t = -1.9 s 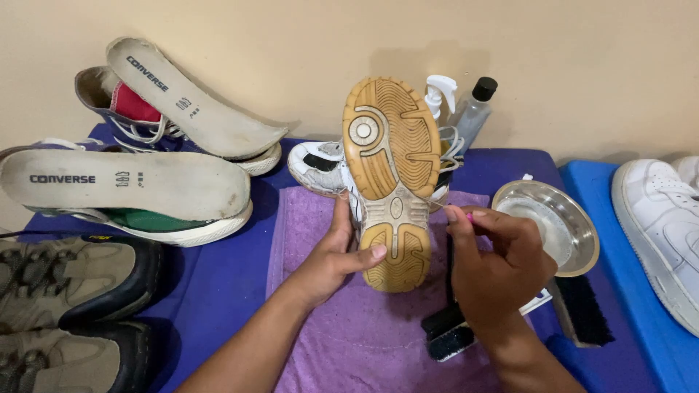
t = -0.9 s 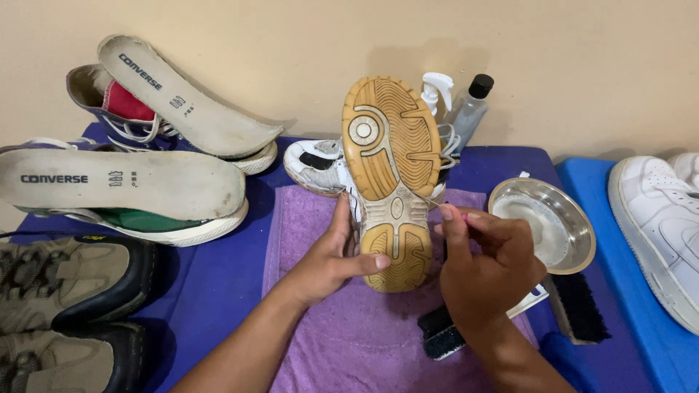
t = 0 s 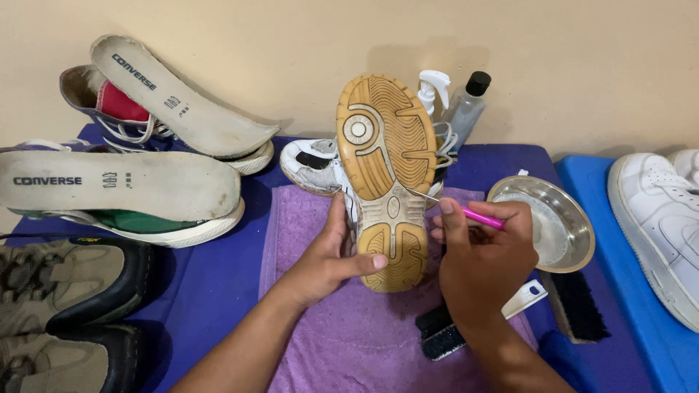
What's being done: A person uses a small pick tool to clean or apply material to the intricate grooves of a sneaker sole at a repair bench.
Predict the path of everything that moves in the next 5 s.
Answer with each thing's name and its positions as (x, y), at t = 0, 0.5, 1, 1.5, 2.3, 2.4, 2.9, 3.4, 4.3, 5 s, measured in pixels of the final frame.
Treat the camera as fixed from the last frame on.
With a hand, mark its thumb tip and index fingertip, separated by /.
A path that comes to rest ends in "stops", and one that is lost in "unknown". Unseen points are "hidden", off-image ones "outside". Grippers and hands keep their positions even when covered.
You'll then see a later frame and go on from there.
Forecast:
white sneaker with tan sole: (388, 178) (397, 181) (397, 181) (398, 181) (399, 182) (399, 182) (401, 183) (404, 184) (377, 199) (379, 197)
pink-handled pick tool: (467, 213) (501, 218) (511, 216) (511, 216) (512, 216) (512, 217) (514, 217) (524, 218) (485, 226) (504, 235)
left hand: (385, 260)/(369, 183) (389, 263)/(375, 185) (389, 263)/(375, 184) (388, 264)/(375, 181) (389, 265)/(378, 186) (389, 265)/(378, 187) (391, 267)/(378, 184) (391, 269)/(378, 182) (367, 239)/(364, 194) (370, 239)/(367, 197)
right hand: (449, 196)/(473, 211) (492, 200)/(511, 213) (498, 201)/(517, 210) (495, 200)/(515, 209) (496, 200)/(517, 209) (497, 200)/(517, 209) (500, 199)/(521, 208) (513, 199)/(534, 204) (473, 213)/(491, 214) (487, 223)/(518, 230)

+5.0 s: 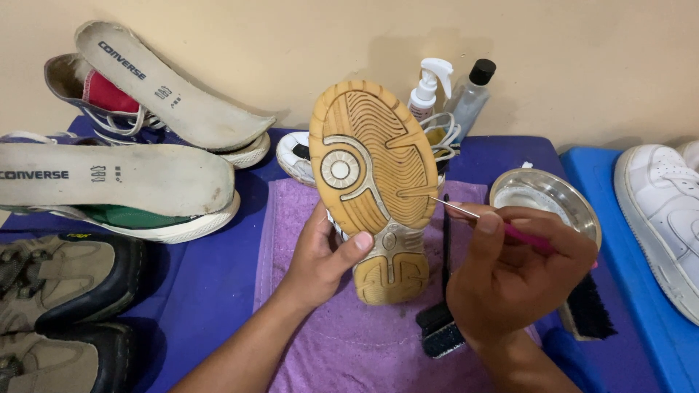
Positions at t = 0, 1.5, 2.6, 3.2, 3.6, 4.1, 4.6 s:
white sneaker with tan sole: (378, 191) (384, 192) (375, 188) (389, 196) (397, 198) stops
pink-handled pick tool: (510, 230) (525, 217) (485, 191) (520, 181) (518, 175) (516, 303) (511, 293)
left hand: (369, 235)/(366, 191) (374, 242)/(374, 192) (372, 234)/(371, 188) (379, 248)/(383, 206) (381, 253)/(383, 204) (380, 254)/(384, 206) (384, 256)/(387, 208)
right hand: (492, 218)/(525, 226) (505, 209)/(535, 200) (477, 186)/(481, 168) (510, 169)/(556, 129) (497, 168)/(505, 179) (484, 289)/(497, 268) (479, 270)/(489, 255)

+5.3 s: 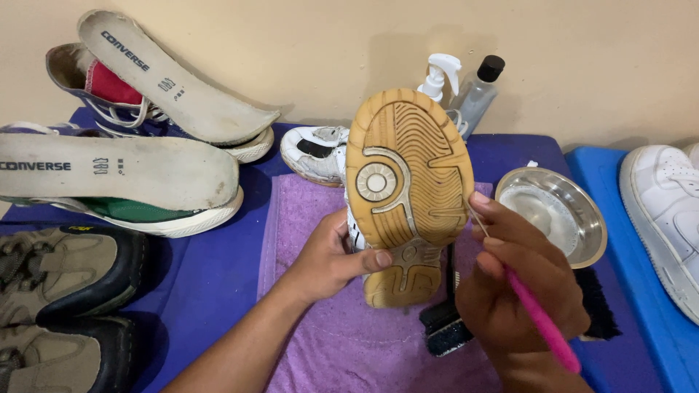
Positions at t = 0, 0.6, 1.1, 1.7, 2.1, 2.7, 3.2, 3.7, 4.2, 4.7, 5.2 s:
white sneaker with tan sole: (407, 196) (409, 198) (411, 199) (410, 201) (407, 199) (399, 193) (393, 187) (396, 190) (399, 190) (403, 194) (408, 198)
pink-handled pick tool: (517, 285) (550, 266) (542, 270) (561, 233) (557, 200) (539, 180) (474, 199) (483, 219) (514, 254) (481, 278) (484, 274)
left hand: (392, 257)/(400, 224) (391, 257)/(402, 225) (394, 259)/(406, 227) (394, 259)/(410, 234) (392, 251)/(406, 228) (384, 244)/(395, 216) (388, 230)/(393, 211) (394, 232)/(395, 216) (383, 241)/(395, 210) (387, 248)/(400, 220) (390, 255)/(405, 225)
right hand: (487, 259)/(495, 243) (517, 245)/(505, 230) (509, 246)/(492, 228) (539, 211)/(519, 209) (549, 180)/(517, 195) (529, 166)/(512, 177) (462, 210)/(463, 205) (462, 211)/(467, 216) (500, 233)/(503, 235) (463, 264)/(458, 236) (464, 255)/(459, 230)

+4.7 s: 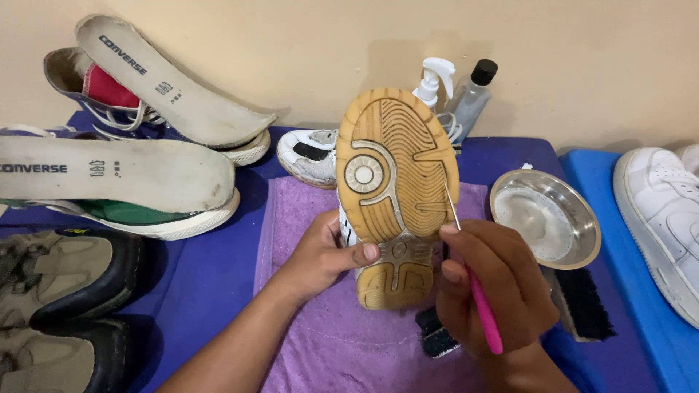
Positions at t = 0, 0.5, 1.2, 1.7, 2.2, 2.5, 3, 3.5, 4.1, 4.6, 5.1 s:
white sneaker with tan sole: (396, 196) (401, 201) (418, 205) (413, 203) (416, 204) (418, 203) (405, 202) (408, 204) (393, 195) stops
pink-handled pick tool: (473, 278) (475, 274) (476, 297) (476, 300) (479, 296) (474, 295) (479, 292) (514, 287) (481, 190) (487, 189) (571, 227)
left hand: (381, 250)/(394, 222) (383, 257)/(400, 228) (401, 271)/(407, 241) (395, 267)/(405, 237) (398, 269)/(406, 240) (400, 267)/(410, 235) (394, 264)/(404, 235) (394, 264)/(402, 238) (389, 243)/(394, 216) (390, 241)/(394, 221) (379, 243)/(390, 219)
right hand: (455, 265)/(450, 237) (455, 256)/(451, 231) (452, 265)/(456, 240) (449, 269)/(449, 250) (454, 262)/(454, 244) (451, 251)/(453, 239) (452, 251)/(457, 238) (493, 259)/(486, 229) (465, 190)/(476, 199) (471, 184)/(472, 193) (560, 207)/(529, 247)

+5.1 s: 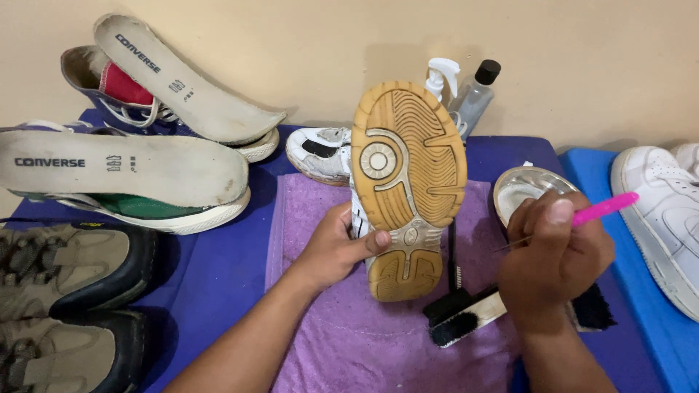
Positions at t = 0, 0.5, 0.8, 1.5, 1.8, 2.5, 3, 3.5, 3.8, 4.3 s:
white sneaker with tan sole: (407, 189) (410, 190) (422, 197) (428, 200) (429, 201) (428, 201) (428, 196) stops
pink-handled pick tool: (576, 218) (540, 244) (471, 279) (480, 277) (487, 270) (511, 267) (524, 264) (531, 270) (499, 287) (466, 301)
left hand: (390, 235)/(398, 213) (393, 237)/(402, 214) (403, 252)/(412, 222) (406, 259)/(417, 235) (409, 262)/(415, 238) (407, 260)/(417, 231) (404, 254)/(418, 227) (407, 252)/(420, 225) stops
right hand: (565, 199)/(535, 238) (522, 225)/(492, 234) (449, 273)/(442, 256) (456, 259)/(451, 250) (463, 252)/(454, 244) (494, 253)/(475, 247) (506, 252)/(489, 235) (513, 254)/(496, 239) (473, 272)/(468, 253) (442, 280)/(445, 261)

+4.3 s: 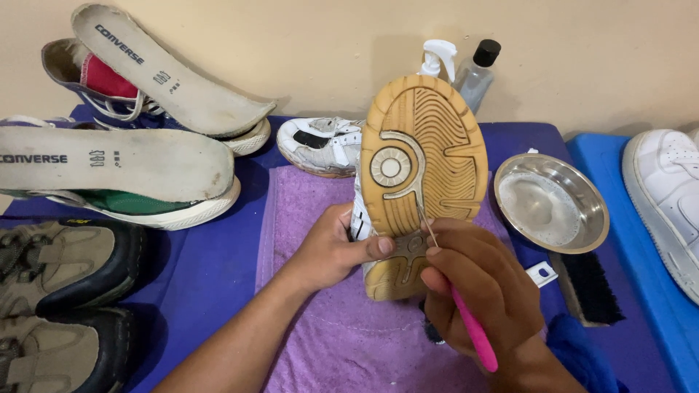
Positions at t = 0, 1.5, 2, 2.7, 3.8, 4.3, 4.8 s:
white sneaker with tan sole: (417, 186) (418, 186) (424, 188) (425, 186) (426, 192) (433, 195) (449, 201)
pink-handled pick tool: (457, 298) (448, 304) (451, 303) (452, 295) (454, 287) (441, 296) (474, 326)
left hand: (394, 243)/(408, 220) (395, 242)/(411, 216) (400, 247)/(410, 225) (402, 247)/(412, 226) (404, 254)/(410, 229) (413, 260)/(413, 234) (424, 275)/(421, 242)
right hand: (431, 277)/(435, 256) (421, 286)/(427, 262) (422, 288)/(426, 263) (425, 274)/(427, 252) (438, 278)/(443, 258) (424, 280)/(424, 263) (444, 294)/(441, 267)

